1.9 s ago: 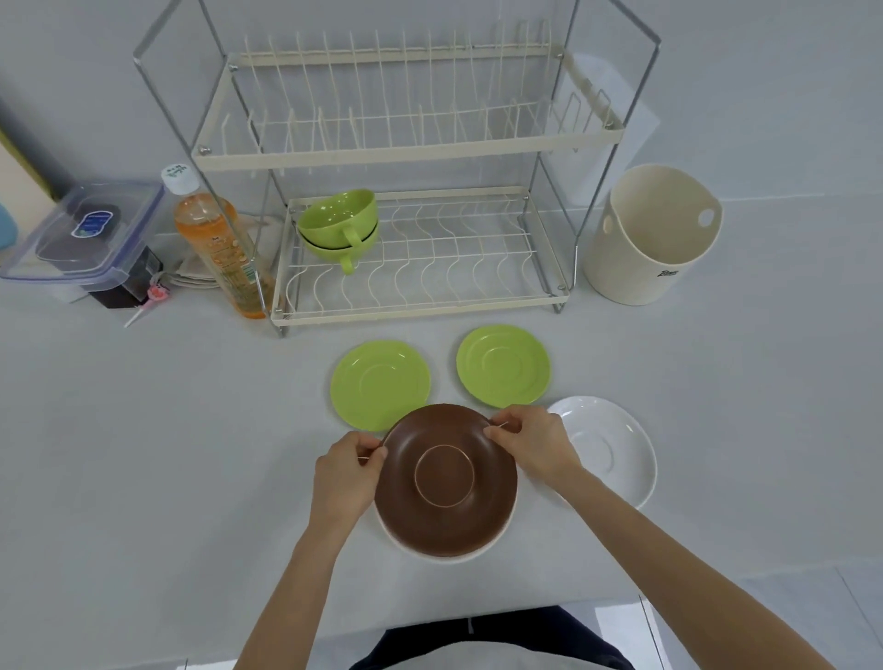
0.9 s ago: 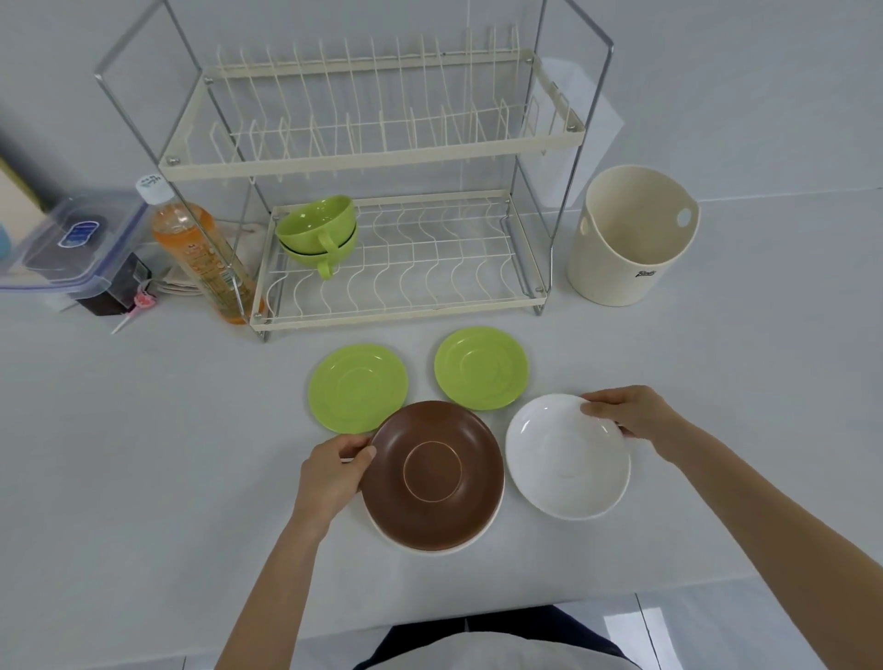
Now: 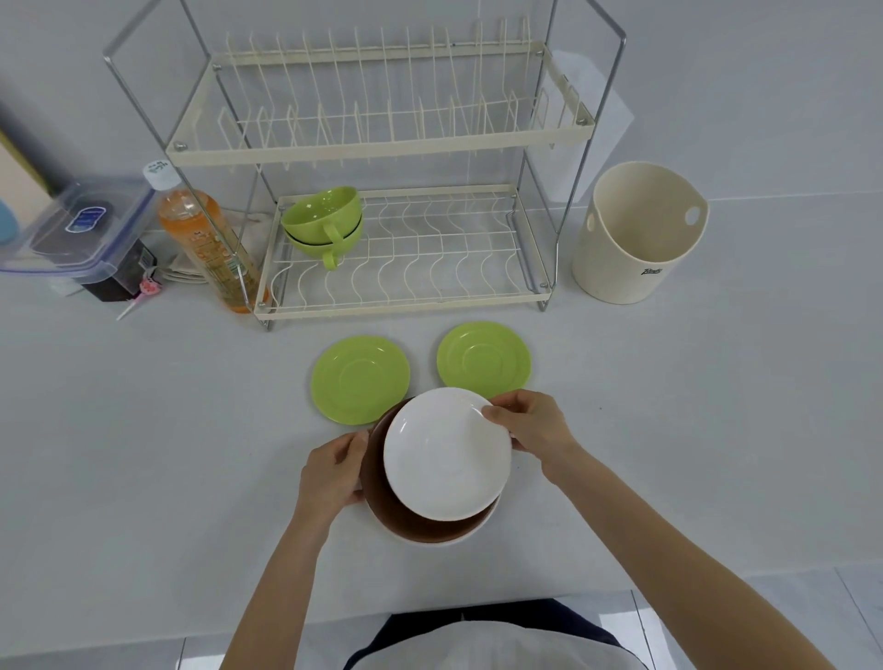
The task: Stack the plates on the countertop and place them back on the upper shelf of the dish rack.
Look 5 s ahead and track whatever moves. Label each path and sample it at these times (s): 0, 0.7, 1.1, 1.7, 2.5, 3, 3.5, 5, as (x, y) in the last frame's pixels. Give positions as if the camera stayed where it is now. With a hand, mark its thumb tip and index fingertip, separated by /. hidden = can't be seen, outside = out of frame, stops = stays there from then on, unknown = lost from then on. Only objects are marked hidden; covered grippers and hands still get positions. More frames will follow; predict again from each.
small white plate: (447, 453) (432, 468) stops
green saucer: (483, 361) (484, 362) (488, 355) (445, 443) (428, 468) (428, 468) (428, 468) hidden
green saucer: (360, 378) (360, 378) (360, 378) (360, 378) (360, 378) (369, 368) (449, 429) (434, 468)
left hand: (368, 432)/(381, 438) (375, 441)/(379, 426) (374, 440)/(379, 426) (366, 433)/(378, 424) (378, 443)/(381, 423) (377, 444)/(380, 425) (378, 443)/(379, 425) (388, 455)/(384, 441)
right hand: (481, 407)/(488, 405) (520, 372)/(533, 368) (529, 370)/(524, 362) (493, 420)/(480, 414) (418, 359)/(422, 349) (409, 356)/(408, 354) (493, 404)/(484, 402) (473, 454)/(478, 451)

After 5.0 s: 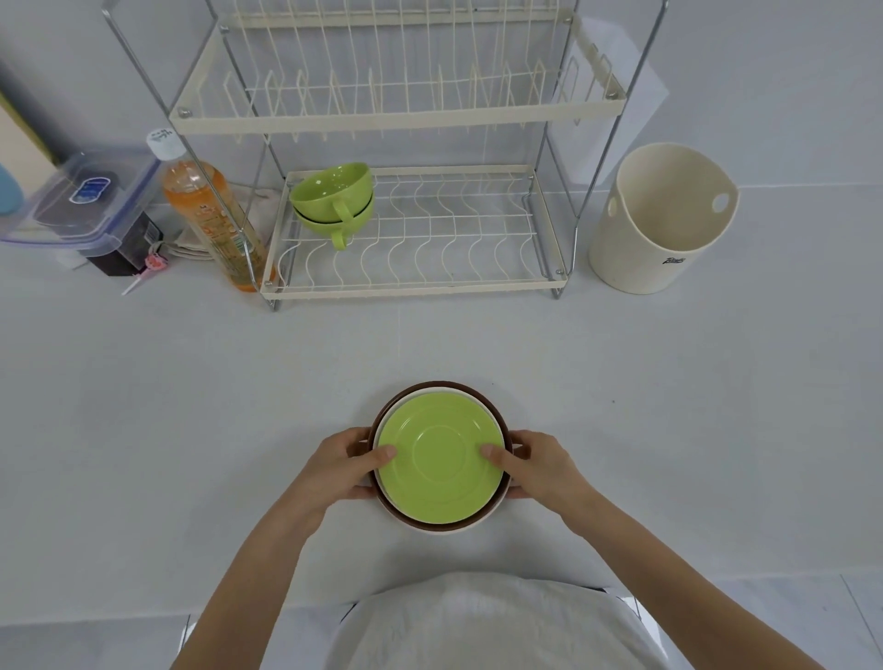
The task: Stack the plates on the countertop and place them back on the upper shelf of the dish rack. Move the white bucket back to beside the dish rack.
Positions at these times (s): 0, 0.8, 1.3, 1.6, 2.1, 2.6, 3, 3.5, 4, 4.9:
brown plate: (440, 456) (494, 78) outside outside (493, 48) stops
small white plate: (440, 455) (496, 71) outside outside (494, 46) stops
green saucer: (440, 456) (497, 77) outside (495, 4) (494, 50) stops
large white plate: (440, 461) (491, 90) hidden hidden hidden hidden hidden hidden hidden (482, 50)
left hand: (394, 442)/(390, 427) (411, 73)/(398, 55) outside (448, 6)/outside (455, 29)/(429, 22) outside outside (826, 47)/outside (693, 217)/(647, 168) (639, 224)/(631, 195)
right hand: (481, 444)/(486, 440) (574, 46)/(566, 45) outside (551, 1)/(555, 4) (555, 45)/(554, 42) outside outside (877, 72)/outside (765, 187)/(796, 134) (740, 204)/(720, 210)

